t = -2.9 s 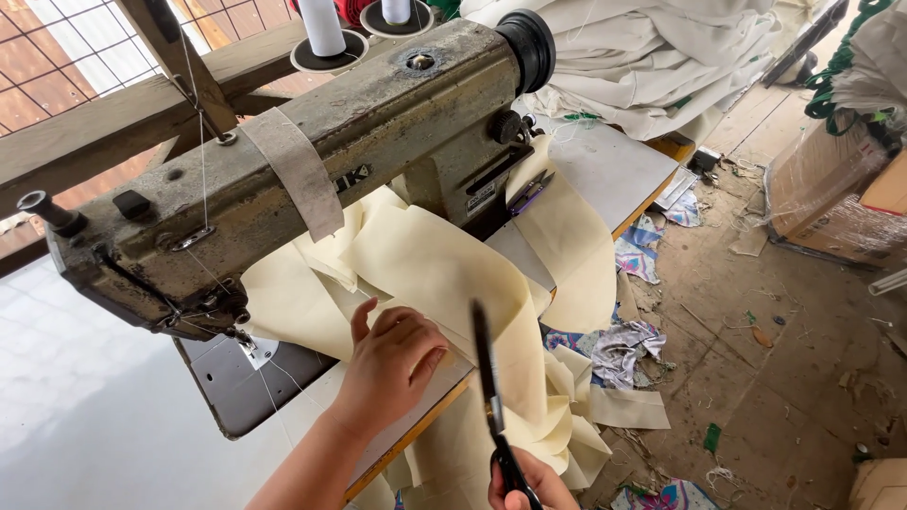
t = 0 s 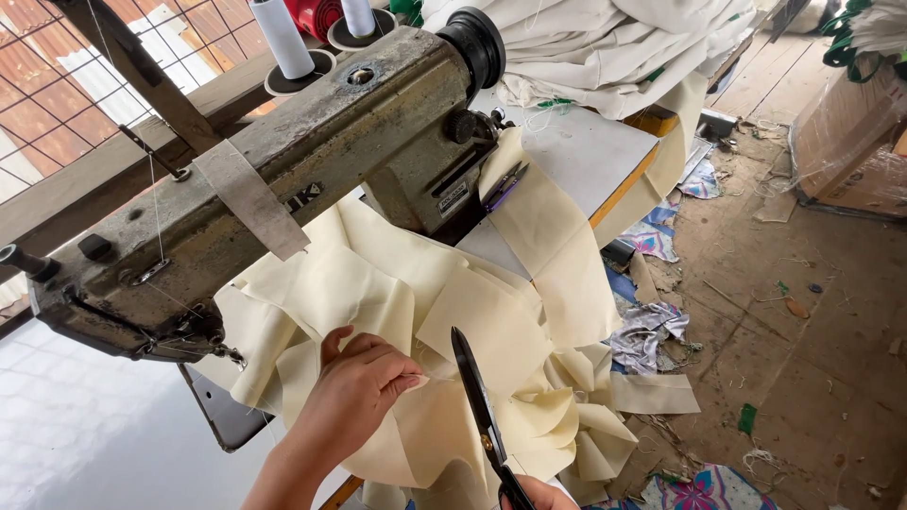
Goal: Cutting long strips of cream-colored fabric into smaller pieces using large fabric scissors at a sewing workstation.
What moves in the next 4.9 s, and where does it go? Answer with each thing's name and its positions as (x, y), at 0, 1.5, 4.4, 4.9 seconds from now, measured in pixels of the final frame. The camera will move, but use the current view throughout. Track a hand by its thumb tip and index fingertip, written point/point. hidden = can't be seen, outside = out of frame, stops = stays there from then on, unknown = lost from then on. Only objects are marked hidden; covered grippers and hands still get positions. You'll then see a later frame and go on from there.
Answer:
large black fabric scissors: (488, 433) (478, 424) (492, 322) (493, 316)
left hand: (414, 377)/(410, 386) (435, 377)/(421, 398) unknown
right hand: (501, 508)/(500, 506) (495, 499)/(486, 498) (521, 349)/(521, 369) (520, 339)/(521, 356)

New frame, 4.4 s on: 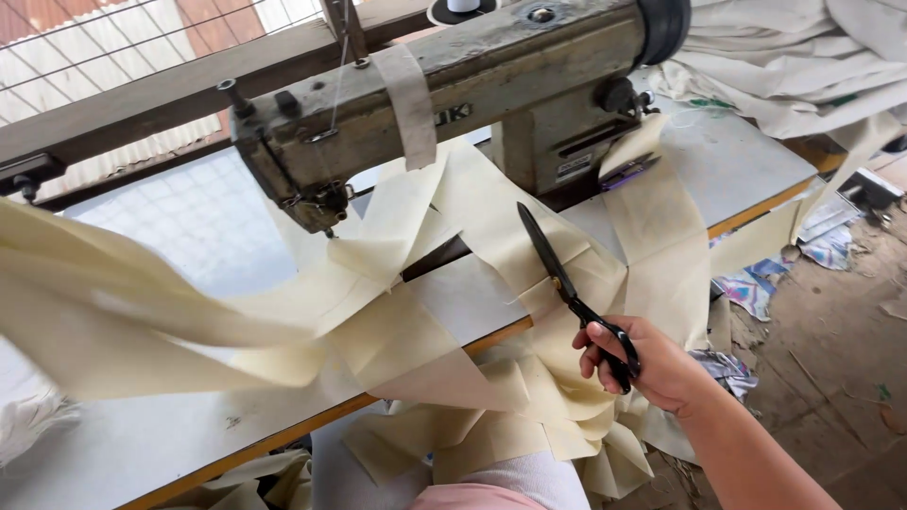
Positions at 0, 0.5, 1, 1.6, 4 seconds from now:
large black fabric scissors: (567, 290) (569, 286) (563, 385) (484, 396) (601, 338)
long cream fabric strip: hidden hidden (271, 316) (409, 264) (441, 300)
right hand: (588, 324)/(580, 343) (589, 315)/(583, 332) (525, 423)/(534, 389) (473, 439)/(496, 408) (558, 392)/(576, 360)

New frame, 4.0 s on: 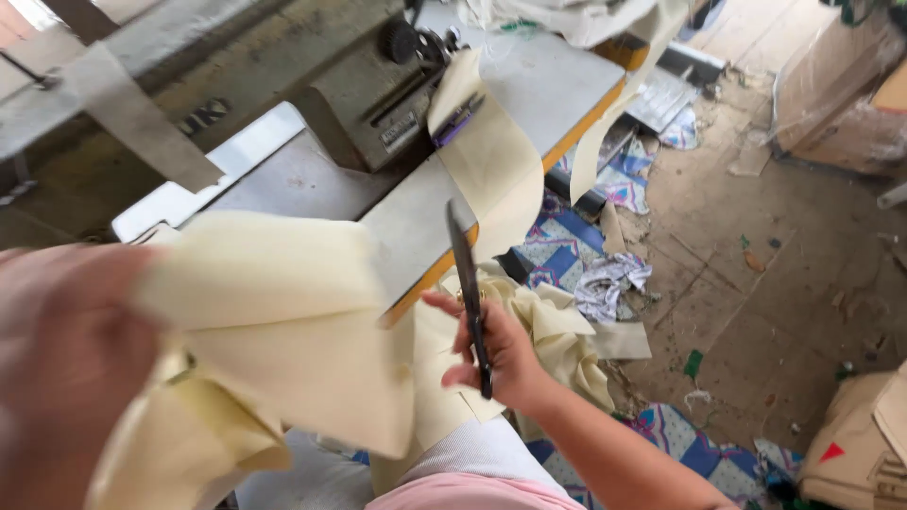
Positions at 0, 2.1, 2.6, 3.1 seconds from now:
large black fabric scissors: (472, 305) (292, 444) (237, 426) (329, 409)
long cream fabric strip: (276, 333) (119, 351) (156, 355) (219, 345)
left hand: (125, 263)/(134, 250) outside outside (268, 429)/(245, 375)
right hand: (444, 374)/(455, 334) (325, 507)/(319, 497) outside/(256, 501) (345, 462)/(343, 479)

